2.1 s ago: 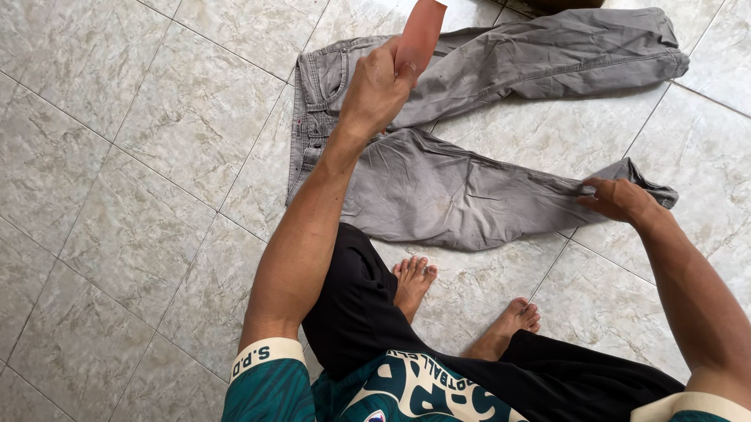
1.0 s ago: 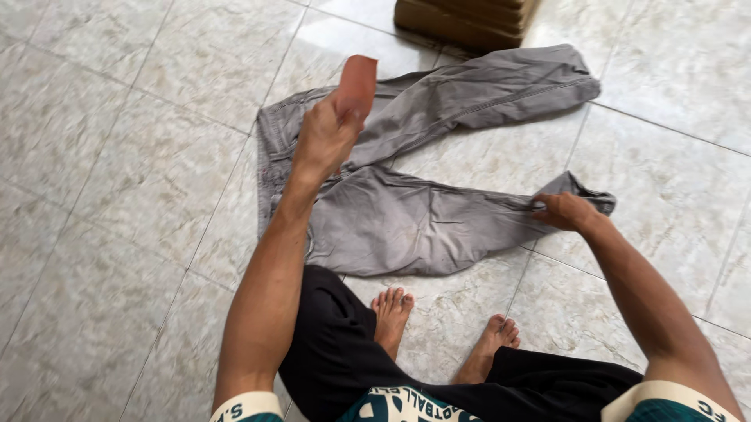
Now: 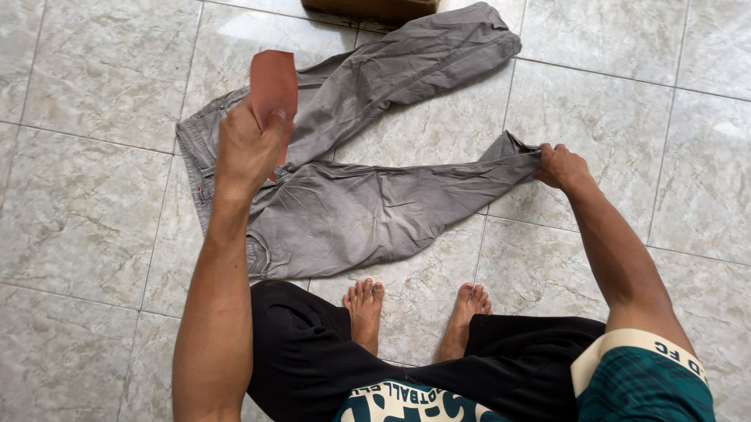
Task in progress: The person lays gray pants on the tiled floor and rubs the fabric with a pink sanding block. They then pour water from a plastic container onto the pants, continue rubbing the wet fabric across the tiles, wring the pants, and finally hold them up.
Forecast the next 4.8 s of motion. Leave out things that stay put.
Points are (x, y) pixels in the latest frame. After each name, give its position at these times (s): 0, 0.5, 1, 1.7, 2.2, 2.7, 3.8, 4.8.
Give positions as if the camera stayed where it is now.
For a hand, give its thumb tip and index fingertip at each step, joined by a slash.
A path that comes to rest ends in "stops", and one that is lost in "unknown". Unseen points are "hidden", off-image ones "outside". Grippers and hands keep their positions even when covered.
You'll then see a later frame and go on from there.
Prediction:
gray pants: (358, 199) (354, 199) (355, 194) (358, 191) (357, 192) (361, 190) (352, 190) (301, 149)
pink sanding sheet: (273, 91) (266, 83) (264, 78) (187, 66) (228, 75) (229, 76) (190, 260) (100, 240)
left hand: (277, 111)/(283, 113) (268, 106)/(274, 106) (267, 99)/(274, 94) (223, 78)/(209, 83) (266, 90)/(244, 101) (264, 88)/(247, 100) (210, 248)/(200, 262) (92, 218)/(101, 213)
right hand: (529, 175)/(540, 147) (503, 169)/(510, 142) (503, 171)/(509, 146) (511, 160)/(520, 135) (532, 146)/(560, 98) (520, 139)/(555, 87) (495, 169)/(504, 116) (494, 55)/(482, 68)

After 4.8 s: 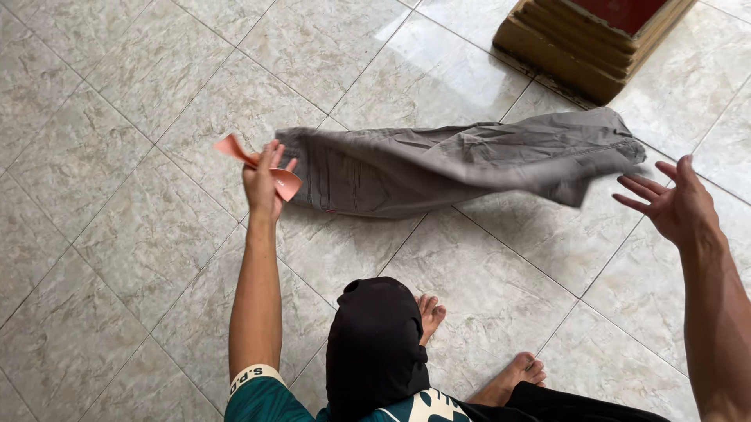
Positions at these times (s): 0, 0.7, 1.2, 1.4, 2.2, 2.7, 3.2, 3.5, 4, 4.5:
gray pants: (440, 170) (454, 161) (435, 187) (411, 235) (408, 243) (403, 242) (408, 237) (371, 219) (368, 218) (376, 215)
pink sanding sheet: (264, 170) (320, 216) (308, 250) (286, 326) (308, 256) (309, 255) (306, 246) (260, 197) (275, 255) (253, 271)
left hand: (270, 151)/(273, 150) (331, 195)/(330, 204) (328, 241)/(321, 251) (315, 311)/(307, 318) (315, 267)/(298, 252) (317, 267)/(300, 255) (301, 253)/(294, 242) (258, 207)/(252, 202) (287, 262)/(265, 258) (265, 268)/(251, 272)
right hand: (672, 166)/(649, 172) (637, 229)/(614, 228) (593, 258)/(615, 245) (557, 251)/(578, 232) (515, 236)/(523, 197) (517, 235)/(526, 199) (523, 234)/(527, 195) (527, 239)/(532, 203) (455, 173)/(448, 169) (475, 200)/(481, 172)

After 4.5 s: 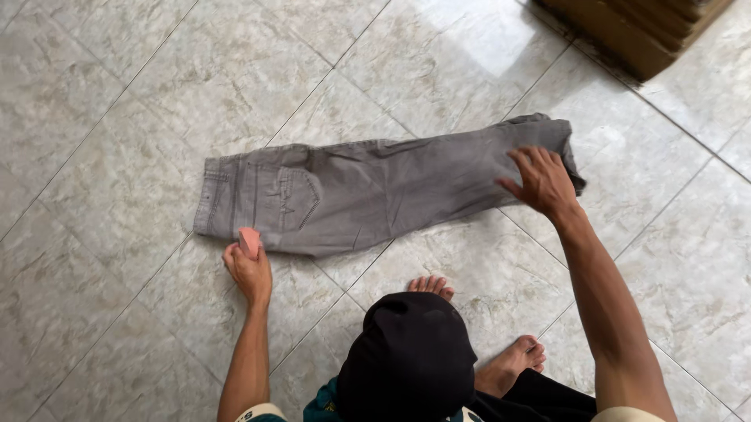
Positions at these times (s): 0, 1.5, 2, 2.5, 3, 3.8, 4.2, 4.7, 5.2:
gray pants: (387, 190) (381, 187) (350, 185) (472, 178) (435, 168) (439, 176) (586, 211) (558, 188) (634, 183)
pink sanding sheet: (249, 243) (243, 228) (250, 208) (365, 190) (382, 190) (386, 179) (469, 173) (480, 212) (564, 188)
left hand: (262, 239)/(246, 242) (261, 223)/(247, 233) (275, 202)/(263, 211) (371, 197)/(360, 194) (372, 198)/(371, 185) (372, 175)/(374, 168) (467, 177)/(470, 169) (466, 202)/(467, 201) (543, 183)/(544, 182)
right hand: (497, 180)/(508, 150) (561, 178)/(589, 180) (434, 249)/(453, 219) (622, 215)/(650, 204) (481, 121)/(493, 87) (523, 100)/(530, 68) (725, 303)/outside (665, 115)/(714, 82) outside

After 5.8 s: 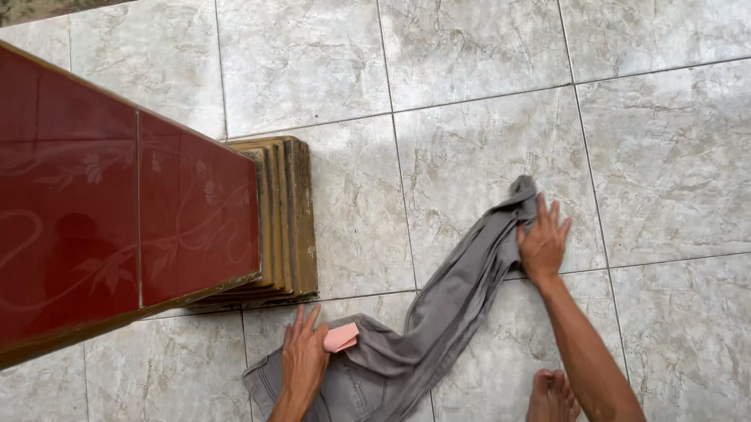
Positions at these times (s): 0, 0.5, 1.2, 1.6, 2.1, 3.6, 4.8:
gray pants: (428, 334) (405, 308) (449, 415) outside outside outside outside
pink sanding sheet: (340, 338) (379, 349) outside outside outside outside outside
left hand: (324, 344)/(327, 336) (365, 344)/(363, 334) outside outside outside outside outside
right hand: (517, 219)/(538, 196) (341, 240)/(330, 207) (468, 346)/(458, 318) (365, 345)/(360, 319) (510, 335)/(538, 323) (432, 336)/(449, 316) outside/(230, 417)

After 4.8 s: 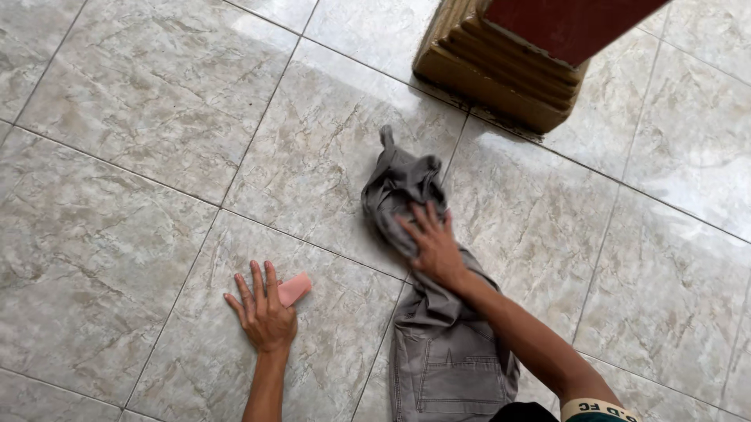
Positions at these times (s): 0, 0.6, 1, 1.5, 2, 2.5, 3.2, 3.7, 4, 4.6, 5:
gray pants: (437, 293) (459, 296) (437, 306) (487, 312) (458, 392) outside (435, 371) outside (527, 421) outside outside
pink sanding sheet: (293, 290) (296, 291) (292, 281) (258, 371) (258, 362) (461, 402) outside outside outside outside outside
left hand: (276, 296)/(268, 262) (303, 289)/(265, 263) (274, 282)/(265, 257) (237, 361)/(232, 340) (246, 366)/(251, 364) outside/(468, 412) outside outside outside outside outside
right hand: (410, 251)/(397, 210) (444, 269)/(420, 245) (395, 288)/(380, 254) (458, 250)/(466, 210) (399, 360)/(404, 321) outside (471, 285)/(525, 257) (530, 382)/(551, 369) (581, 345)/(621, 351) outside (566, 401)/(626, 418)

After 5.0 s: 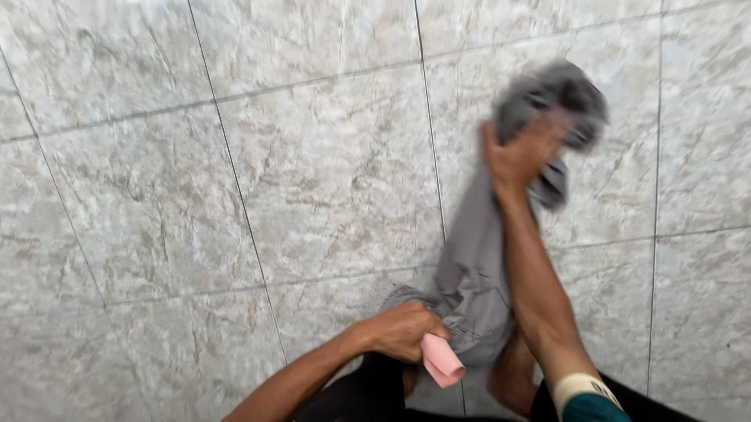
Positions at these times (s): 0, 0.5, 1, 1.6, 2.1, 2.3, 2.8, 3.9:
gray pants: (481, 240) (507, 287) (389, 385) (312, 347) (457, 284) (448, 239) (519, 118) outside
pink sanding sheet: (441, 359) (478, 416) outside outside (404, 395) (390, 332) (471, 172) outside
left hand: (425, 357)/(438, 356) (454, 404)/(467, 400) outside outside (386, 373)/(393, 371) (364, 322)/(370, 316) (438, 156)/(451, 139) outside
right hand: (476, 120)/(545, 95) (519, 187)/(565, 160) (351, 378)/(349, 335) (262, 276)/(237, 259) (485, 182)/(520, 144) (494, 144)/(547, 130) (529, 80)/(558, 26) outside

